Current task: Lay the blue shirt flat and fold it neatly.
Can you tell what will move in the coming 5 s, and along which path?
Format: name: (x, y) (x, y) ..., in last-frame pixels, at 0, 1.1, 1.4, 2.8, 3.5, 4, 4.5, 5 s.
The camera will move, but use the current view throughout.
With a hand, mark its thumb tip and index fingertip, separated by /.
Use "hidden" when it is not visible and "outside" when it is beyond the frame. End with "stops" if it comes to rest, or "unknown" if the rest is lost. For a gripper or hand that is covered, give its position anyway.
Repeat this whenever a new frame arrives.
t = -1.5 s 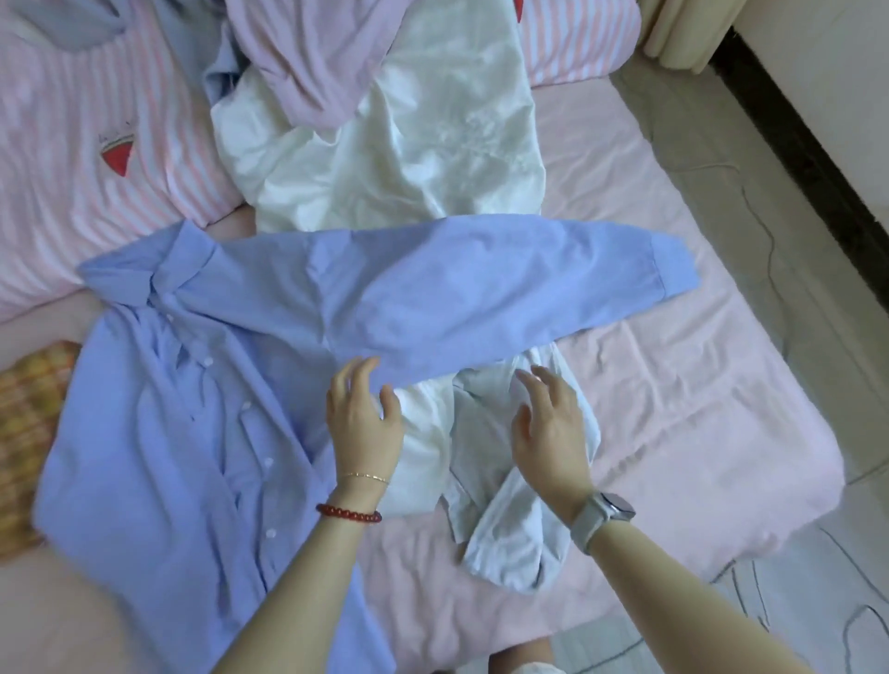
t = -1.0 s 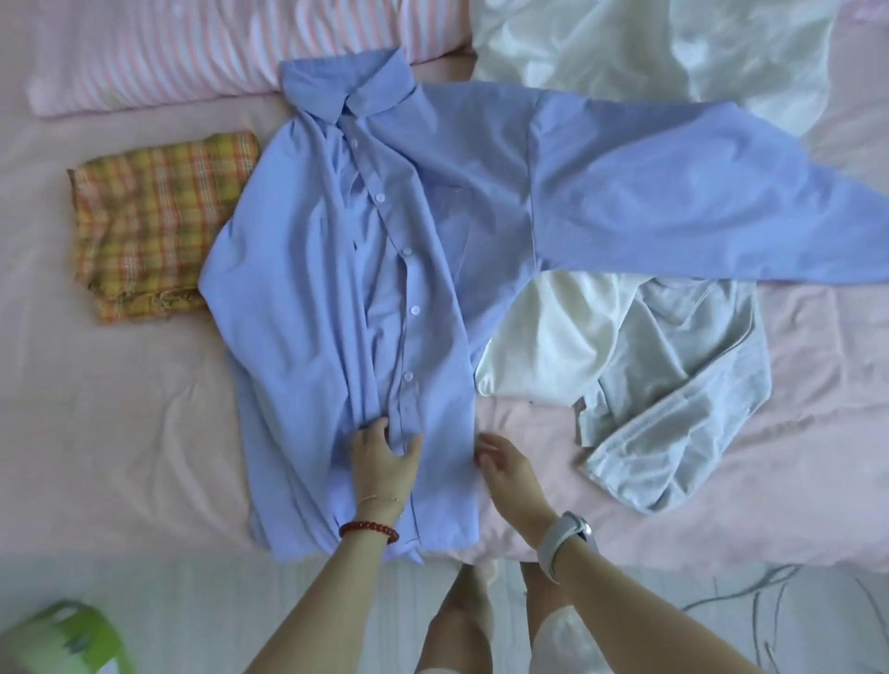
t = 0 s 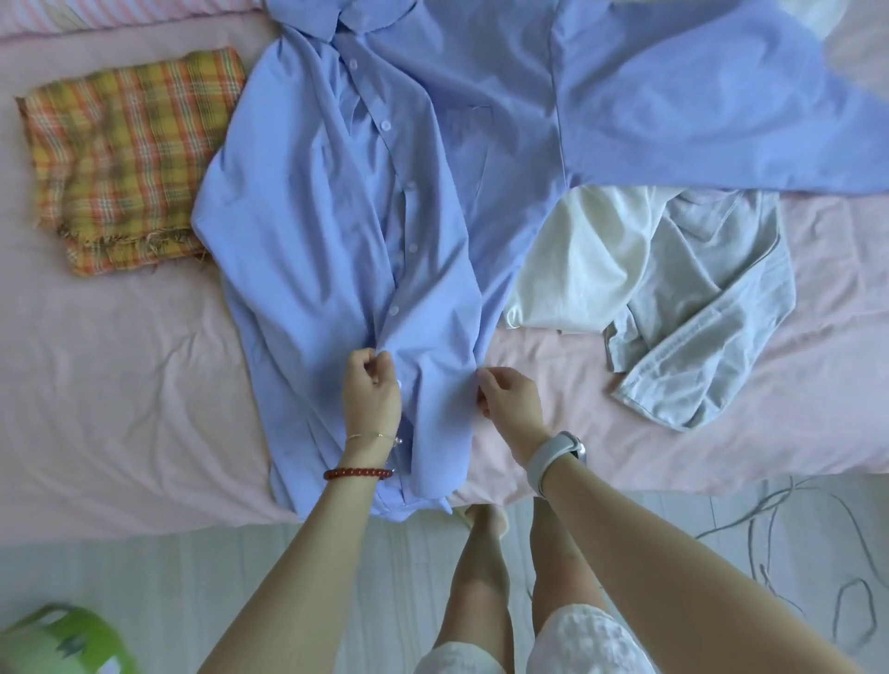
blue button-up shirt: (417, 222) (445, 249) (440, 255) (378, 244) (355, 258) (361, 277) (378, 270) (376, 265)
left hand: (381, 353)/(385, 362) (387, 435)/(380, 455) (422, 457)/(405, 461) (185, 392)/(191, 371) (286, 420)/(273, 441) (185, 428)/(190, 438) (195, 470)/(180, 455) (303, 408)/(308, 389)
right hand: (479, 371)/(471, 382) (667, 384)/(662, 393) (655, 411)/(661, 388) (348, 386)/(353, 377) (372, 419)/(372, 436) (461, 440)/(459, 467) (467, 469)/(472, 444) (389, 388)/(390, 372)

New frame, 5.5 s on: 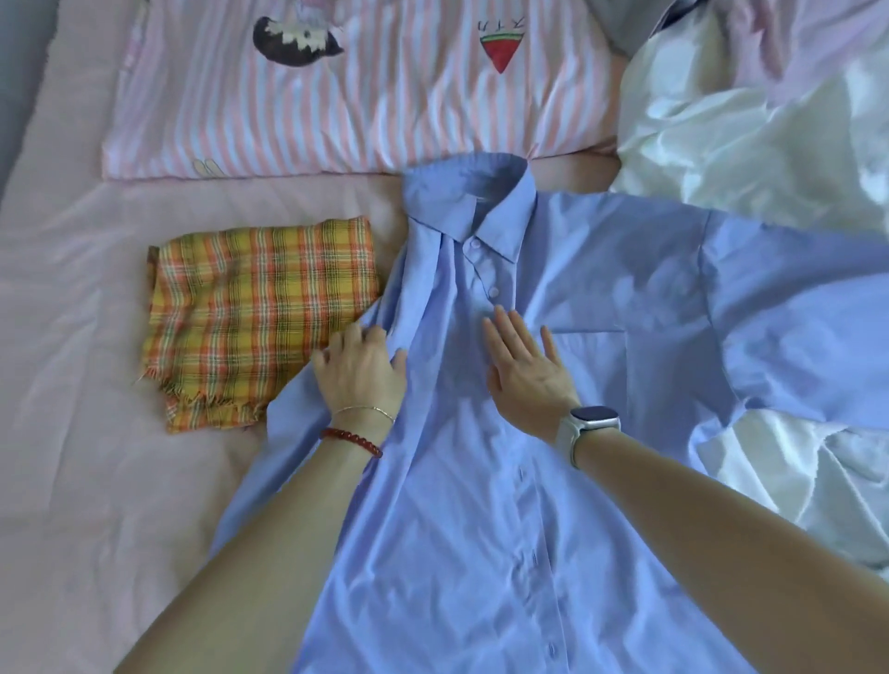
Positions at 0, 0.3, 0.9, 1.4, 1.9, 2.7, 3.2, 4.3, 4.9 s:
blue button-up shirt: (517, 452) (517, 433) (512, 398) (496, 377) (507, 384) (506, 429) (512, 449) (512, 468) (467, 466)
left hand: (394, 346)/(371, 338) (293, 310)/(288, 310) (443, 192)/(441, 189) (426, 164)/(428, 170) (449, 181)/(447, 178) (468, 407)/(478, 373) (421, 660)/(418, 564) (258, 601)/(238, 614) (231, 575)/(223, 593)
right hand: (491, 360)/(487, 313) (496, 305)/(488, 298) (500, 188)/(502, 189) (497, 186)/(491, 180) (490, 251)/(493, 230) (529, 490)/(532, 493) outside (407, 661)/(397, 601) (306, 495)/(303, 521)

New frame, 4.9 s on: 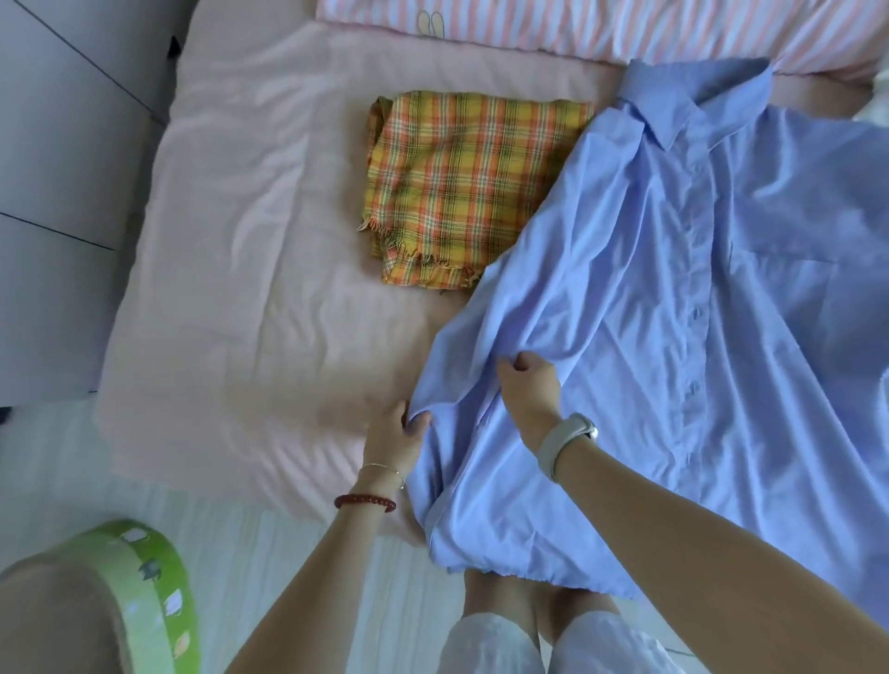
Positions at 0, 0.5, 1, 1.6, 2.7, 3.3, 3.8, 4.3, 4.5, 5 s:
blue button-up shirt: (688, 354) (686, 345) (693, 345) (712, 345) (754, 377) (719, 380) (696, 366) (703, 356) (687, 359) (704, 352)
left hand: (424, 415)/(417, 427) (314, 357)/(317, 372) (405, 399)/(414, 398) (537, 434)/(532, 443) (737, 151)/(701, 159) (619, 188)/(579, 171) (640, 124)/(626, 130) (678, 140)/(650, 116) (635, 144)/(616, 122) (601, 235)/(562, 204)
right hand: (504, 360)/(515, 378) (456, 328)/(444, 327) (544, 316)/(532, 339) (694, 387)/(695, 398) outside (832, 426)/(816, 390) (705, 384)/(720, 341) (712, 356)/(710, 330) (696, 356)/(702, 321) (666, 207)/(665, 177)

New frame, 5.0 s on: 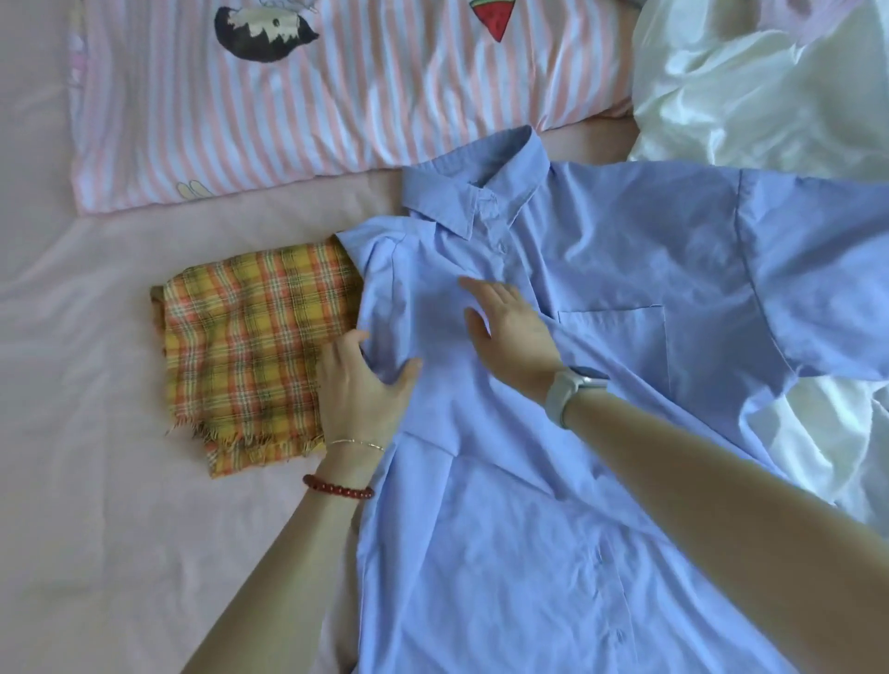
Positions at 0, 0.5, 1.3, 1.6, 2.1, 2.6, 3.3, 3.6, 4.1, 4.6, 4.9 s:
blue button-up shirt: (569, 438) (559, 433) (565, 438) (565, 438) (589, 386) (616, 420) (537, 414) (542, 422) (530, 421) (530, 433) (524, 432)
left hand: (416, 361)/(369, 339) (341, 389)/(328, 396) (494, 391)/(471, 335) (816, 361)/(805, 284) outside (821, 220)/(836, 245) (429, 554)/(418, 581) (399, 579)/(372, 524) (468, 554)/(468, 484) (406, 252)/(379, 212) (396, 208)/(373, 217)
right hand: (472, 311)/(464, 277) (353, 222)/(352, 216) (610, 383)/(597, 344) outside outside outside (629, 555)/(600, 515) (621, 500)/(599, 453) (630, 351)/(618, 313) (604, 195)/(597, 156) (571, 163)/(582, 161)

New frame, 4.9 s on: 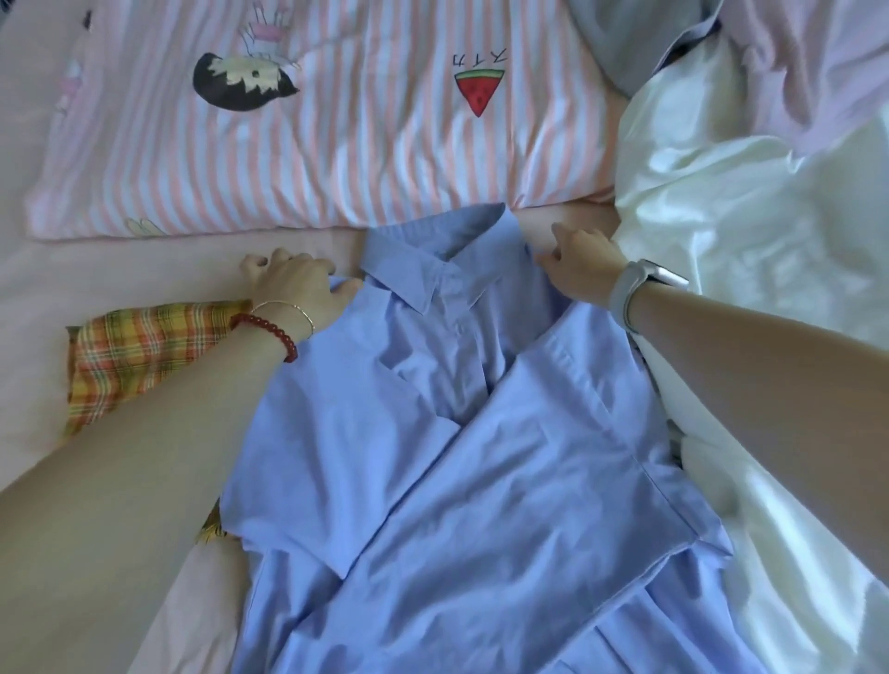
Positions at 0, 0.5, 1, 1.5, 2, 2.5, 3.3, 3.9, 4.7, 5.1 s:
blue button-up shirt: (479, 521) (492, 553) (499, 629) (496, 625) (499, 632) (500, 654) outside (490, 663) outside outside
left hand: (350, 271)/(328, 276) (318, 362)/(325, 338) outside (337, 538)/(328, 477) (282, 532)/(274, 491) (224, 568)/(182, 599) outside outside outside outside
right hand: (544, 246)/(558, 244) (599, 318)/(599, 314) outside (604, 568)/(584, 508) (611, 500)/(608, 431) (673, 523)/(682, 499) outside outside outside/(722, 661) outside

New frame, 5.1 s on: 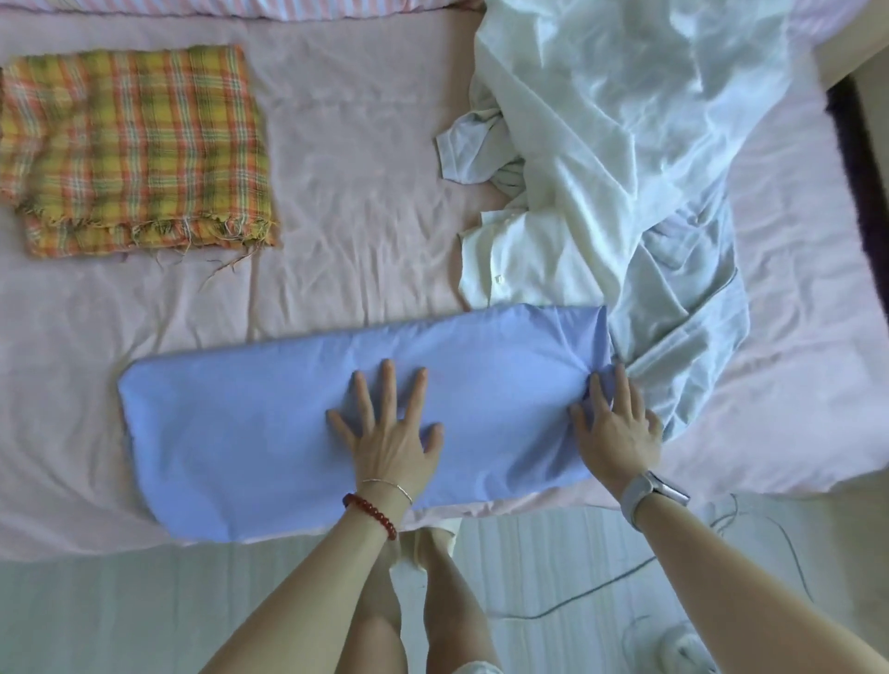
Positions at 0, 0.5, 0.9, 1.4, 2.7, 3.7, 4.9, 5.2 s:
blue button-up shirt: (375, 424) (376, 418) (385, 417) (384, 421) (269, 439) (254, 444) (266, 439) (263, 440)
left hand: (435, 429)/(421, 373) (461, 457)/(456, 387) (471, 429)/(465, 366) (464, 428)/(463, 366) (209, 398)/(201, 422) (115, 473)/(99, 434) (255, 425)/(237, 369) (241, 460)/(206, 387)
right hand: (574, 404)/(592, 373) (587, 364)/(592, 370) (547, 395)/(539, 376) (565, 382)/(573, 373) (354, 438)/(369, 378) (369, 489)/(337, 419) (421, 551)/(423, 557) (379, 494)/(391, 462)

